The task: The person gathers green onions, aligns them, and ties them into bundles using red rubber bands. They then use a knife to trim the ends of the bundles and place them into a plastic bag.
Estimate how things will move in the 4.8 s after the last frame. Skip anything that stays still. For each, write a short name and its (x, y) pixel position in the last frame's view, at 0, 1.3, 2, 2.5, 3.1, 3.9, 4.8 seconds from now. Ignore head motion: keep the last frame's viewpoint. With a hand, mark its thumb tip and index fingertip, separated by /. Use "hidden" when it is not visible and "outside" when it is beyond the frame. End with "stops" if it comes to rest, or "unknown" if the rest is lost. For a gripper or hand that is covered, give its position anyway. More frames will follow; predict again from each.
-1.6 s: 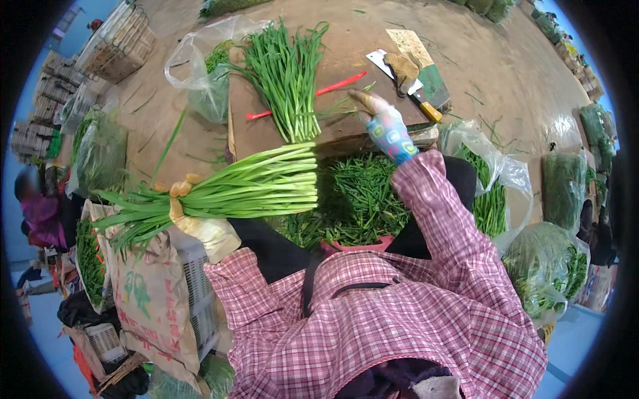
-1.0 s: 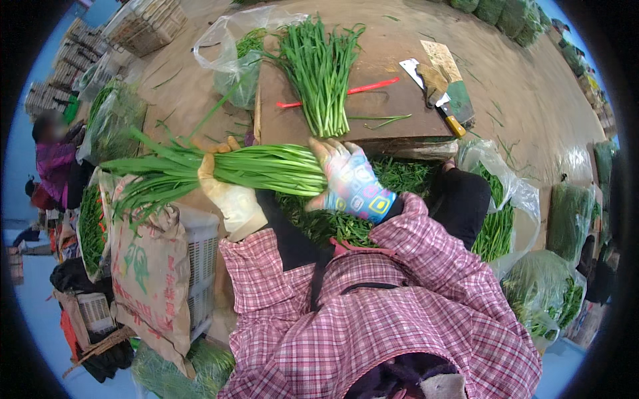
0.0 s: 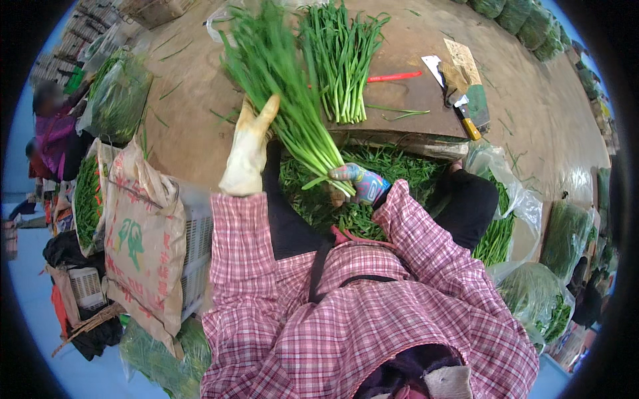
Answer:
bunch of green onions: (288, 105) (302, 116) (308, 115) (307, 113) (309, 116) (309, 116) (304, 102)
left hand: (267, 98)/(265, 91) (335, 148)/(331, 142) (331, 150)/(340, 144) (330, 141)/(342, 138) (326, 147)/(342, 144) (330, 146)/(351, 142) (330, 144)/(346, 139)
right hand: (332, 172)/(323, 178) (364, 181)/(370, 157) (353, 159)/(353, 153) (358, 177)/(361, 171) (344, 169)/(340, 150) (354, 151)/(353, 155) (352, 160)/(362, 159)

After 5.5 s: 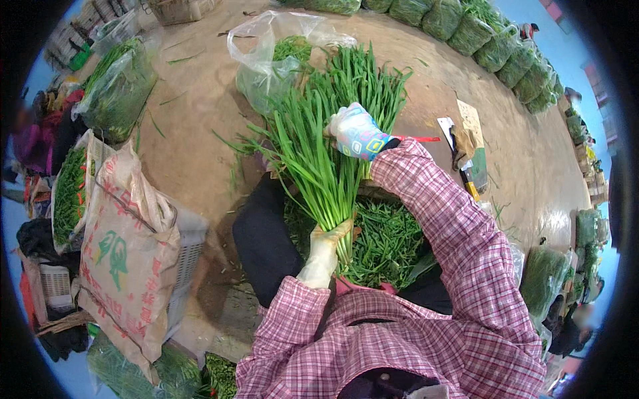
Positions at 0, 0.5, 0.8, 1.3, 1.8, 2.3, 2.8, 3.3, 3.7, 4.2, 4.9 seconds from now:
bunch of green onions: (316, 175) (319, 172) (318, 170) (308, 184) (327, 87) (289, 131) (385, 77) (370, 108) (381, 113) stops
left hand: (347, 221)/(344, 211) (348, 223)/(346, 213) (347, 223)/(346, 213) (344, 222)/(348, 215) (332, 153)/(332, 131) (341, 170)/(336, 153) (406, 104)/(397, 90) (404, 135)/(404, 132) (386, 121)/(383, 105) (373, 143)/(359, 117) (454, 207)/(465, 195)
right hand: (338, 136)/(337, 133) (332, 123)/(335, 118) (334, 132)/(334, 129) (338, 198)/(343, 192) (338, 118)/(338, 95) (334, 190)/(345, 155) (382, 130)/(382, 122) (385, 151)/(385, 155) (409, 187)/(413, 182) (405, 165)/(407, 163) (424, 293)/(426, 298)

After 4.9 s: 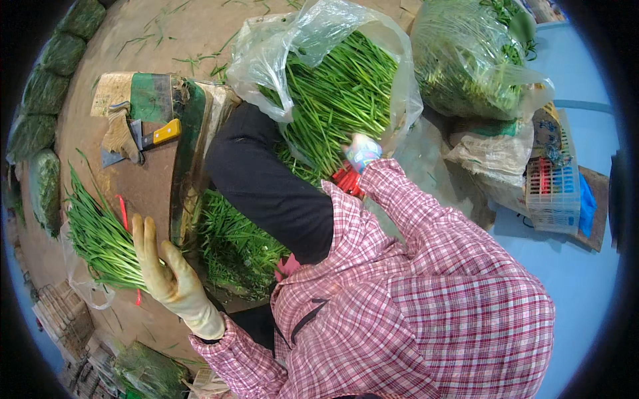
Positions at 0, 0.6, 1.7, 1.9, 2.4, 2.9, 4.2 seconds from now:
bunch of green onions: (324, 115) (305, 126) (306, 126) (307, 125) (300, 121) (322, 123) (284, 378)
left hand: (164, 244)/(148, 223) (177, 229)/(167, 210) (198, 256)/(188, 241) (197, 252)/(190, 237) (310, 163)/(289, 155) (338, 167)/(337, 153) outside/(266, 343)
right hand: (341, 147)/(352, 140) (320, 166)/(333, 154) (326, 162)/(325, 161) (322, 159)/(319, 159) (319, 154)/(312, 159) (352, 150)/(347, 157) (254, 322)/(243, 327)

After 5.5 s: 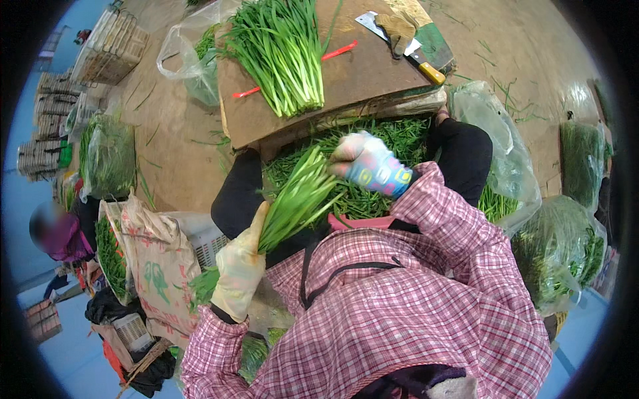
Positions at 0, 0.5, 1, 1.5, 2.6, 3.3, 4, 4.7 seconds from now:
bunch of green onions: (275, 219) (266, 228) (265, 232) (275, 233) (291, 235) (284, 232) stops
left hand: (255, 245)/(265, 205) (240, 241)/(260, 205) (243, 244)/(258, 210) (265, 251)/(262, 225) (288, 254)/(287, 233) (292, 254)/(299, 241) (295, 254)/(298, 242) (298, 249)/(302, 240)
right hand: (337, 167)/(340, 156) (364, 137)/(364, 128) (360, 137)/(357, 126) (365, 130)/(360, 123) (324, 195)/(317, 183) (329, 190)/(325, 181) (360, 142)/(363, 138) (335, 168)/(341, 159)

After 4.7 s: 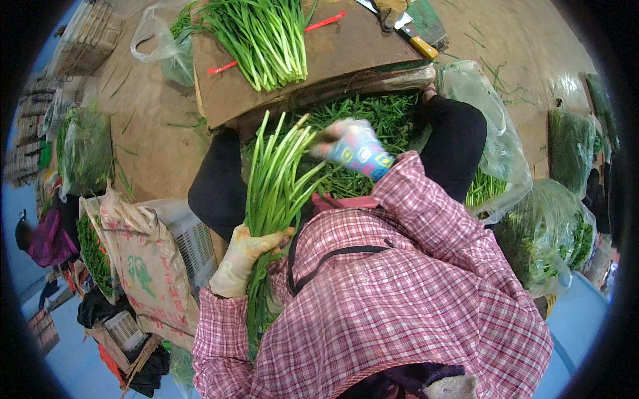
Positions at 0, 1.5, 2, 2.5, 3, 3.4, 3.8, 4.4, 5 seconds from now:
bunch of green onions: (268, 214) (276, 212) (286, 217) (281, 219) (280, 217) (285, 221) (280, 216) (298, 201) (314, 175)
left hand: (281, 234)/(286, 224) (286, 244)/(288, 231) (290, 245)/(289, 230) (287, 246)/(287, 234) (287, 250)/(291, 237) (290, 253)/(296, 242) (287, 249)/(293, 240) (309, 237)/(308, 217) (298, 248)/(307, 222)
right hand: (319, 145)/(324, 136) (348, 123)/(345, 120) (324, 132)/(313, 115) (340, 134)/(338, 130) (341, 131)/(329, 125) (330, 124)/(326, 125) (322, 149)/(320, 146) (349, 138)/(314, 132) (376, 49)/(360, 54)

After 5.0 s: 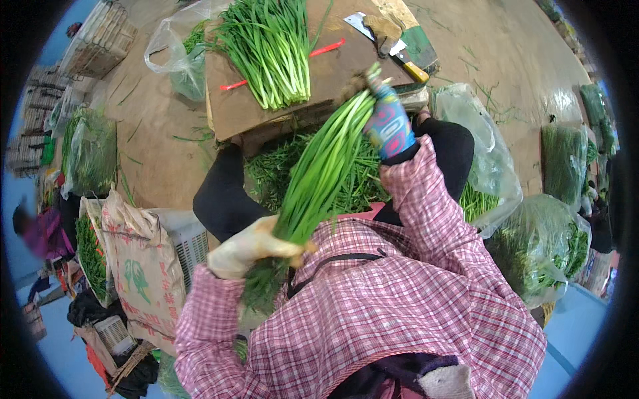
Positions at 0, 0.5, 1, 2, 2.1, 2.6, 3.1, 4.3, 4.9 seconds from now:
bunch of green onions: (315, 185) (256, 102) (208, 123) (249, 44) (248, 49) (250, 10) (267, 35) (273, 45) (273, 45)
red tie band: (312, 54) (312, 54) (312, 54) (312, 54) (312, 54) (312, 54) (312, 54) (322, 52) (317, 35)
left hand: (297, 251)/(306, 229) (353, 223)/(351, 161) (237, 105)/(239, 89) (296, 43)/(292, 32) (297, 53)/(294, 42) outside (295, 44)/(302, 38) (237, 89)/(241, 82) (259, 63)/(262, 60)
right hand: (373, 74)/(359, 78) (369, 11)/(344, 2) (364, 95)/(333, 87) (359, 106)/(360, 96) (358, 95)/(358, 81) (274, 73)/(280, 81) (281, 82)/(285, 85) (346, 41)/(344, 41) (323, 29)/(318, 29)

